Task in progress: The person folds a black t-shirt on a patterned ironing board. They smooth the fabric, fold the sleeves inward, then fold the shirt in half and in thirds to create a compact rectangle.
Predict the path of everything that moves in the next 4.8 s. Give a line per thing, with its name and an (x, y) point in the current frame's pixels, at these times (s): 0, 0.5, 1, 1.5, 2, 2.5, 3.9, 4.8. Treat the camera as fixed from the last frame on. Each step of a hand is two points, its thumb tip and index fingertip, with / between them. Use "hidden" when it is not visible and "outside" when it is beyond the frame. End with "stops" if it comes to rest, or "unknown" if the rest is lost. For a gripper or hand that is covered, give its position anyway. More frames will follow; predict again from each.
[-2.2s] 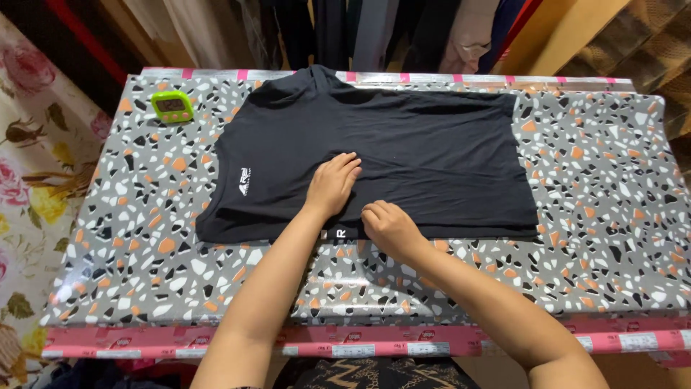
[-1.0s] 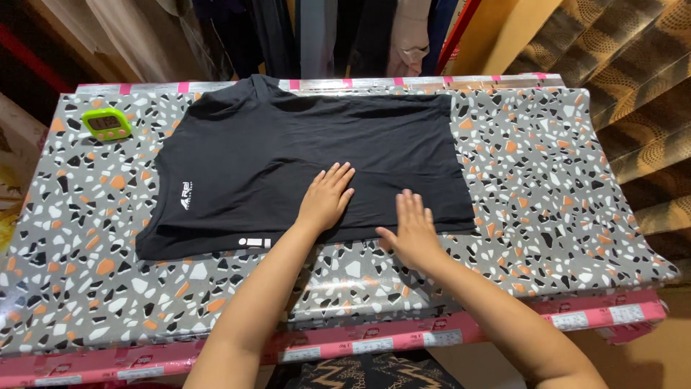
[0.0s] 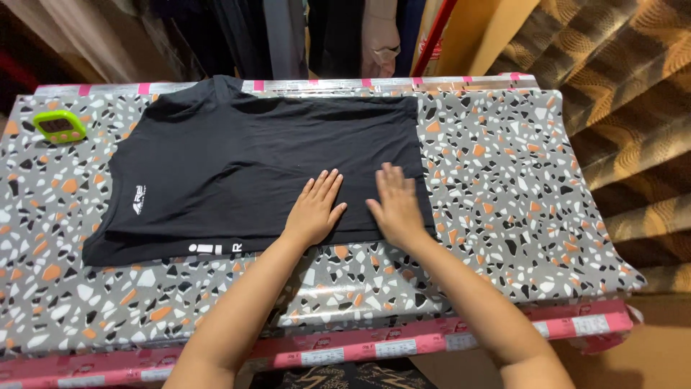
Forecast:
black long-sleeved t-shirt: (268, 175) (268, 175) (268, 175) (260, 181) (244, 190) (224, 200) (232, 218) (239, 220)
left hand: (345, 205)/(342, 177) (298, 211)/(292, 183) (209, 263)/(207, 227) (134, 255)/(140, 250) (132, 276)/(135, 270) (118, 247)/(128, 236) (138, 199)/(143, 194) (188, 153)/(190, 147)
right hand: (368, 202)/(378, 173) (348, 209)/(353, 177) (335, 241)/(335, 205) (308, 242)/(303, 238) (310, 265)/(303, 252) (273, 229)/(274, 222) (283, 190)/(283, 185) (282, 210)/(285, 205)

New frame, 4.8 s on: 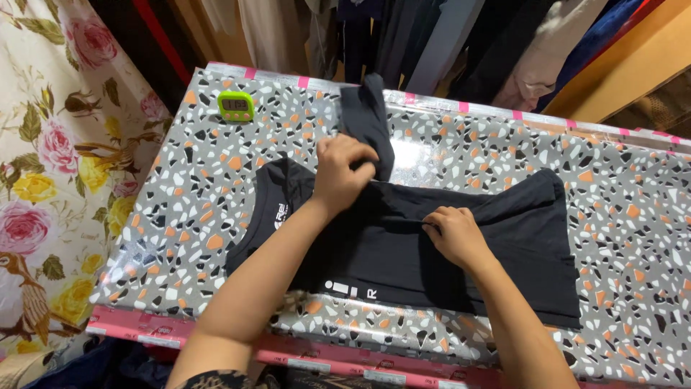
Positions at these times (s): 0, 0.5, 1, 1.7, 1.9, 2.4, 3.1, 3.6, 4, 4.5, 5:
left hand: (370, 166)/(374, 161) (353, 274)/(351, 262) (366, 206)/(370, 201) (358, 257)/(347, 259) (310, 190)/(300, 188) (291, 170)/(282, 155) (283, 185)/(273, 151) (307, 182)/(292, 159) (276, 159)/(271, 158) (308, 166)/(312, 153) (390, 205)/(383, 175)
right hand: (426, 231)/(427, 226) (424, 235)/(421, 227) (427, 235)/(425, 228) (426, 233)/(425, 228) (430, 234)/(426, 229) (431, 233)/(427, 229) (428, 233)/(426, 234) (368, 202)/(367, 178) (366, 200)/(366, 176) (370, 198)/(369, 174) (386, 201)/(395, 175)

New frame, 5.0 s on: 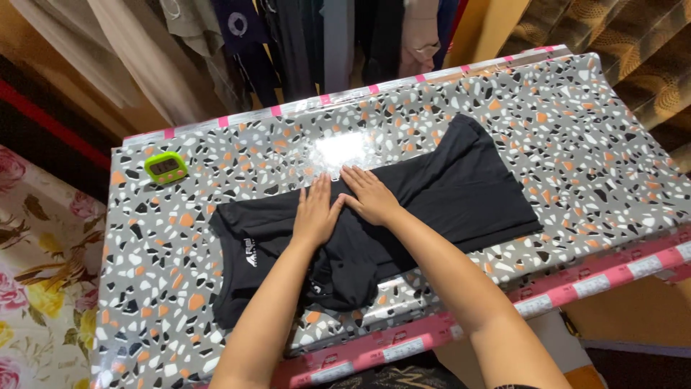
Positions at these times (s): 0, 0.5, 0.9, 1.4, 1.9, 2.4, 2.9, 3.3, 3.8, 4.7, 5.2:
black long-sleeved t-shirt: (376, 229) (369, 225) (362, 217) (382, 214) (372, 227) (374, 225) (375, 222) (375, 222) (374, 221) (381, 232) (382, 223)
left hand: (344, 199)/(328, 175) (337, 203)/(324, 179) (423, 194)/(415, 182) (421, 195)/(420, 192) (413, 177)/(410, 171) (427, 178)/(409, 159) (430, 185)/(408, 159) (424, 187)/(413, 161) (432, 180)/(418, 159) (387, 190)/(381, 177) (412, 179)/(389, 160)
right hand: (340, 197)/(339, 172) (414, 193)/(407, 165) (469, 153)/(457, 143) (513, 150)/(506, 144) (483, 152)/(490, 143) (492, 165)/(480, 144) (484, 141)/(477, 130) (432, 177)/(425, 154) (473, 162)/(485, 138) (405, 191)/(392, 173) (445, 169)/(443, 146)

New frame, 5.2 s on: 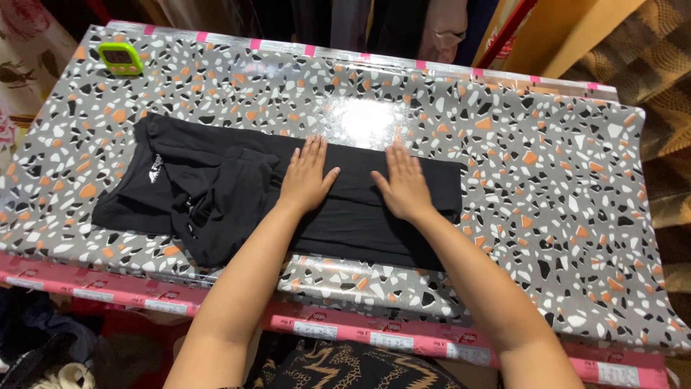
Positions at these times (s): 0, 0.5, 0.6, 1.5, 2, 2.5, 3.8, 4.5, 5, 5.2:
black long-sleeved t-shirt: (286, 200) (282, 192) (277, 189) (275, 203) (268, 203) (261, 205) (282, 200) (282, 196) (281, 200) (275, 197)
left hand: (338, 170)/(325, 141) (338, 166)/(335, 139) (329, 165)/(330, 147) (187, 144)/(187, 124) (172, 185)/(191, 181) (172, 179)/(181, 175) (267, 157)/(258, 146) (237, 178)/(245, 173) (248, 169)/(246, 159) (235, 174)/(239, 164)
right hand: (373, 173)/(390, 149) (411, 180)/(433, 155) (392, 183)/(409, 156) (238, 167)/(244, 143) (239, 178)/(249, 165) (257, 171)/(265, 170) (415, 113)/(425, 118) (431, 90)/(439, 93) (419, 124)/(420, 115) (440, 98)/(442, 89)

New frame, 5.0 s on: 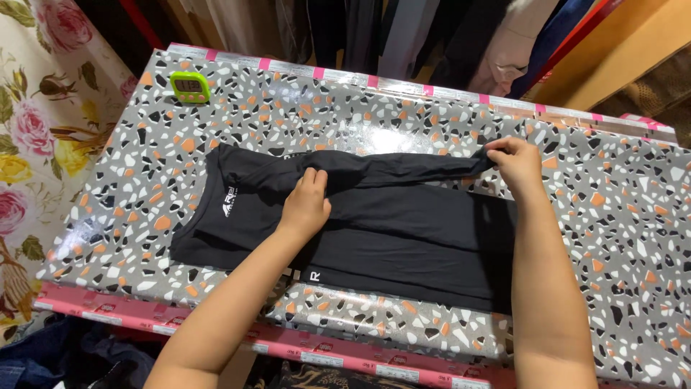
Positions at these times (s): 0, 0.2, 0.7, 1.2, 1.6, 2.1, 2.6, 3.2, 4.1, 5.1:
left hand: (322, 200)/(322, 190) (311, 205)/(316, 196) (315, 206)/(314, 203) (314, 206)/(318, 199) (275, 178)/(273, 175) (267, 179)/(269, 175) (266, 190)/(266, 187) (267, 182)/(286, 185) (291, 180)/(286, 180) (267, 152)/(270, 150)
right hand: (489, 153)/(491, 144) (522, 132)/(525, 123) (480, 158)/(480, 152) (394, 170)/(389, 167) (357, 217)/(358, 218) (322, 216)/(332, 224) (317, 205)/(329, 225) (327, 218)/(333, 219) (322, 220)/(330, 222) (329, 223)/(334, 224)

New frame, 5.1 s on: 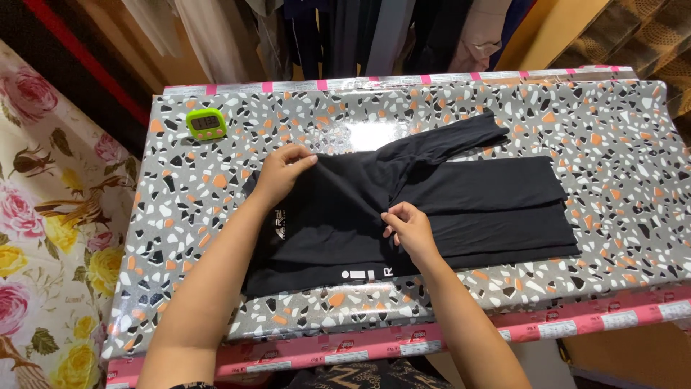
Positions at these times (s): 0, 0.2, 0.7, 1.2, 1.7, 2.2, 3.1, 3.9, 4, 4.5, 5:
left hand: (313, 162)/(313, 161) (316, 163)/(318, 158) (307, 163)/(310, 155) (294, 182)/(288, 175) (307, 191)/(304, 184) (348, 169)/(341, 175) (369, 179)/(363, 176) (363, 151)/(360, 152) (374, 156)/(372, 151) (386, 161)/(379, 162) (409, 141)/(407, 136)
right hand: (384, 217)/(387, 218) (384, 216)/(387, 217) (386, 214)/(388, 215) (389, 214)/(392, 215) (393, 207)/(396, 216) (411, 177)/(415, 183) (418, 182)/(415, 184) (431, 168)/(427, 178) (435, 163)/(434, 172) (419, 157)/(424, 157) (434, 151)/(446, 138)

